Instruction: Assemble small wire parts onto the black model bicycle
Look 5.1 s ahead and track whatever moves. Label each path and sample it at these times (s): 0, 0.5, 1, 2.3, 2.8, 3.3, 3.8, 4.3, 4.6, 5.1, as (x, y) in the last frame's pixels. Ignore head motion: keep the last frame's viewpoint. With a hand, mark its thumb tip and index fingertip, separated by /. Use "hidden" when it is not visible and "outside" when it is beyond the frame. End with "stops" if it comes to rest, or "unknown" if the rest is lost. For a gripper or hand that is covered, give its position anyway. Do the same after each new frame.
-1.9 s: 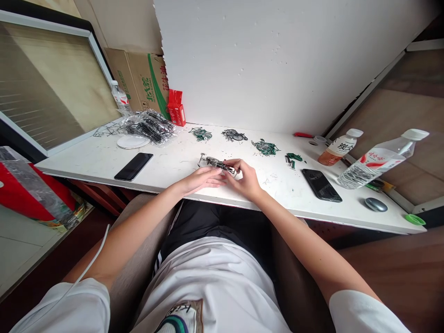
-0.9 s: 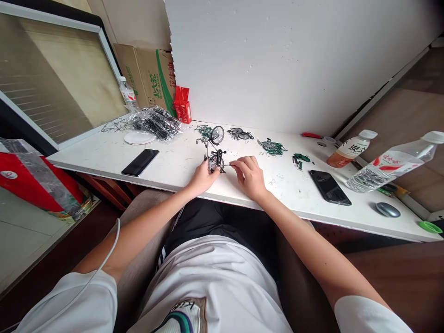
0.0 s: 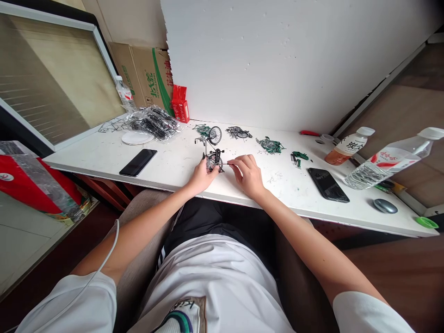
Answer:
black model bicycle: (214, 151) (213, 151) (214, 151) (216, 151) (215, 151) (222, 152) (230, 150) (224, 158) (220, 162) (219, 159)
small black screwdriver: (227, 164) (227, 165) (227, 164) (231, 164) (239, 168) (244, 168) (251, 169) stops
left hand: (221, 168)/(217, 159) (221, 167)/(215, 157) (221, 168)/(215, 156) (221, 170)/(216, 162) (219, 164)/(216, 162) (229, 175)/(226, 166) (216, 163)/(214, 159) (215, 160)/(211, 155) stops
right hand: (232, 166)/(227, 163) (233, 166)/(227, 164) (232, 166)/(227, 164) (236, 163)/(231, 164) (236, 168)/(233, 168) (222, 179)/(225, 165) (245, 154)/(244, 156) (242, 154)/(241, 160) (238, 157)/(236, 162) (286, 157)/(291, 157)

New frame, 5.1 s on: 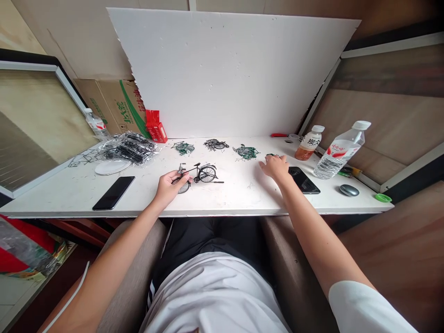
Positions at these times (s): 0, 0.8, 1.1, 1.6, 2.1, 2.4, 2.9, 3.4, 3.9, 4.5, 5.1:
small black wrench: (265, 160) (262, 159) (261, 158) (248, 168) (243, 172) (243, 173) (243, 173) (244, 173) hidden hidden (243, 176)
right hand: (260, 161)/(265, 160) (263, 162)/(263, 163) (265, 158)/(262, 157) (253, 161)/(248, 161) (243, 173)/(241, 171) (243, 174)/(241, 173) (239, 174)/(238, 173) (239, 172)/(239, 171) (242, 173)/(243, 173) (245, 173)/(244, 172) (244, 163)/(245, 165)

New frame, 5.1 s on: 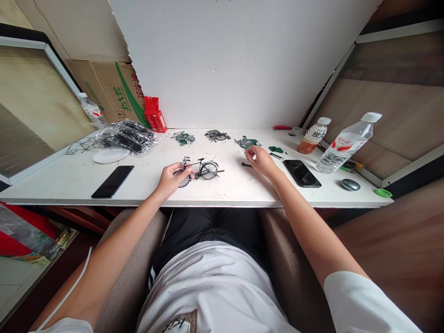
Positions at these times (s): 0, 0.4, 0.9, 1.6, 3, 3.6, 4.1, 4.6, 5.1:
black model bicycle: (197, 171) (197, 168) (197, 168) (193, 162) (181, 163) (185, 164) stops
left hand: (193, 168)/(191, 167) (192, 165)/(190, 165) (191, 165)/(191, 164) (182, 160)/(184, 156) (200, 169)/(195, 166) (203, 172)/(198, 167) stops
right hand: (246, 155)/(247, 157) (225, 157)/(232, 164) (218, 168)/(232, 162) (216, 162)/(232, 158) (214, 162)/(208, 154) (207, 169)/(207, 168) stops

